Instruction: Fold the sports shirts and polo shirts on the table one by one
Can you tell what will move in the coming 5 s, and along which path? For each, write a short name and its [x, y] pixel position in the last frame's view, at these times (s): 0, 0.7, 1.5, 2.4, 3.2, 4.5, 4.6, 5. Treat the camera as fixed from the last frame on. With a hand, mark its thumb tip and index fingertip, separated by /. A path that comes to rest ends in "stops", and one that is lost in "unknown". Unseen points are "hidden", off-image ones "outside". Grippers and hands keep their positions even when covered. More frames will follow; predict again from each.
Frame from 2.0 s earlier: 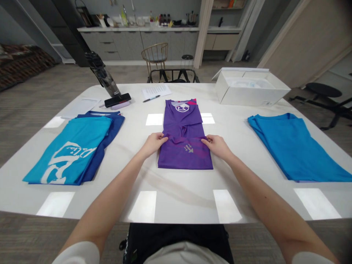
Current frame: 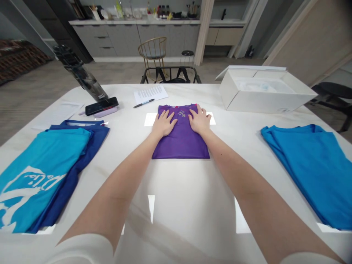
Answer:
purple sports shirt: [181, 133] [179, 131] [180, 139] [183, 204] [184, 189] [234, 226] [292, 244] outside
left hand: [177, 119]/[174, 112] [179, 133]/[178, 125] [164, 161]/[167, 153] [153, 253]/[158, 254] [162, 176]/[157, 161] [210, 159]/[210, 154] [272, 170]/[268, 162] outside
right hand: [189, 114]/[190, 110] [185, 131]/[187, 123] [201, 159]/[200, 149] [223, 252]/[221, 252] [203, 164]/[209, 160] [292, 191]/[277, 168] outside/[351, 194] outside

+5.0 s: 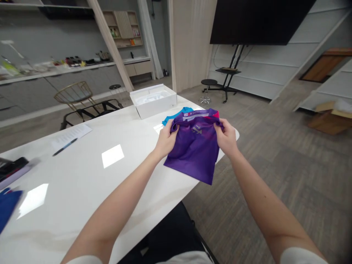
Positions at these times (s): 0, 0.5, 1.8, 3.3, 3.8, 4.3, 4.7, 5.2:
purple sports shirt: [195, 146] [192, 132] [187, 129] stops
turquoise shirt with white print: outside outside outside outside [66, 187] [82, 195] [113, 200] [109, 203]
left hand: [179, 125]/[181, 123] [175, 119]/[175, 117] [119, 177]/[124, 174] [19, 205]/[30, 201] [110, 183]/[116, 184] [103, 184]/[95, 172] [115, 195]/[121, 180] [113, 178]/[112, 166]
right hand: [215, 124]/[211, 120] [192, 109]/[190, 109] [133, 164]/[137, 165] [112, 169]/[117, 170] [114, 167]/[116, 162] [98, 211]/[100, 208] [125, 158]/[131, 155] [115, 160]/[121, 159]

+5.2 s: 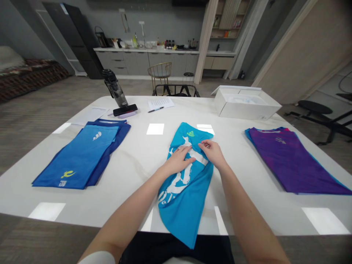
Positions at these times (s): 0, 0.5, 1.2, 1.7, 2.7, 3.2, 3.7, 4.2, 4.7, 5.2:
turquoise shirt with white print: [186, 178] [187, 179] [178, 175] [178, 177] [173, 175] [171, 174] [172, 173] [173, 172] [175, 165] [182, 158]
left hand: [195, 159]/[193, 147] [210, 168]/[205, 156] [148, 137]/[148, 137] [175, 140]/[173, 140] [167, 143]/[168, 141] [156, 128]/[156, 128] [140, 130]/[137, 121] [155, 135]/[149, 129] [152, 136]/[146, 132] [163, 135]/[161, 127]
right hand: [199, 144]/[200, 145] [207, 153]/[207, 156] [202, 148]/[201, 146] [189, 161]/[190, 161] [181, 139]/[184, 140] [174, 127]/[172, 128] [171, 134]/[171, 133] [172, 130]/[173, 131] [214, 127]/[213, 127] [219, 137]/[217, 134]

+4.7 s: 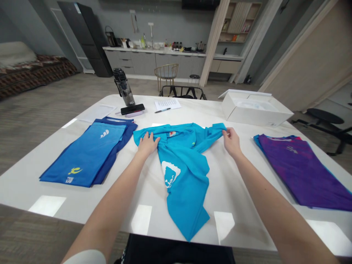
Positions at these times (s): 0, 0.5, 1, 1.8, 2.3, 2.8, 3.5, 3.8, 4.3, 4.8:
turquoise shirt with white print: [184, 169] [190, 162] [191, 165] [197, 157] [198, 155] [197, 154] [198, 155] [199, 153] [199, 150] [198, 148]
left hand: [159, 137]/[152, 133] [171, 136]/[168, 128] [182, 145]/[173, 134] [183, 123]/[177, 118] [184, 120]/[179, 116] [192, 133]/[183, 126] [191, 129]/[184, 123] [190, 127]/[184, 121] [190, 130]/[188, 125] [204, 151]/[205, 145]
right hand: [224, 132]/[222, 131] [228, 142]/[226, 139] [197, 138]/[200, 138] unknown

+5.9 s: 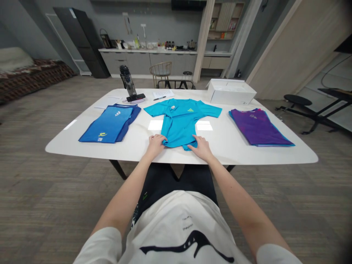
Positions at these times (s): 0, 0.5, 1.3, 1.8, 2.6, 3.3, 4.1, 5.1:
turquoise shirt with white print: [181, 123] [180, 128] [185, 131] [185, 132] [183, 134] [183, 140] [181, 139] [182, 136]
left hand: [161, 145]/[167, 142] [144, 151]/[149, 150] [154, 158]/[155, 158] [175, 138]/[176, 133] [179, 122]/[175, 116] [161, 107]/[156, 107] [167, 103]/[162, 103] [178, 103]/[175, 101]
right hand: [189, 144]/[192, 135] [204, 149]/[206, 149] [221, 149]/[223, 146] [196, 137]/[196, 133] [188, 121]/[190, 116] [197, 105]/[201, 106] [186, 104]/[190, 103] [185, 104]/[190, 102]

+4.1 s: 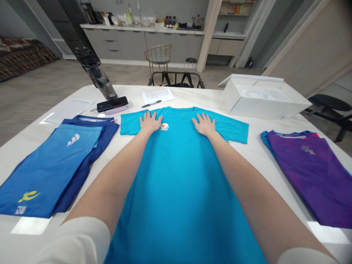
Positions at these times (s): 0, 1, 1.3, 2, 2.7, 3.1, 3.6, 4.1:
turquoise shirt with white print: [181, 176] [184, 173] [184, 171] [187, 173] [185, 175] [183, 173] [185, 178] [187, 188]
left hand: [162, 116]/[155, 112] [179, 117]/[175, 111] [181, 126]/[175, 119] [180, 126]/[175, 118] [178, 142]/[177, 130] [163, 152]/[160, 140] [160, 191]/[161, 171] [158, 231]/[166, 211]
right hand: [192, 119]/[198, 115] [191, 117]/[197, 112] [191, 117]/[197, 110] [192, 141]/[197, 130] unknown

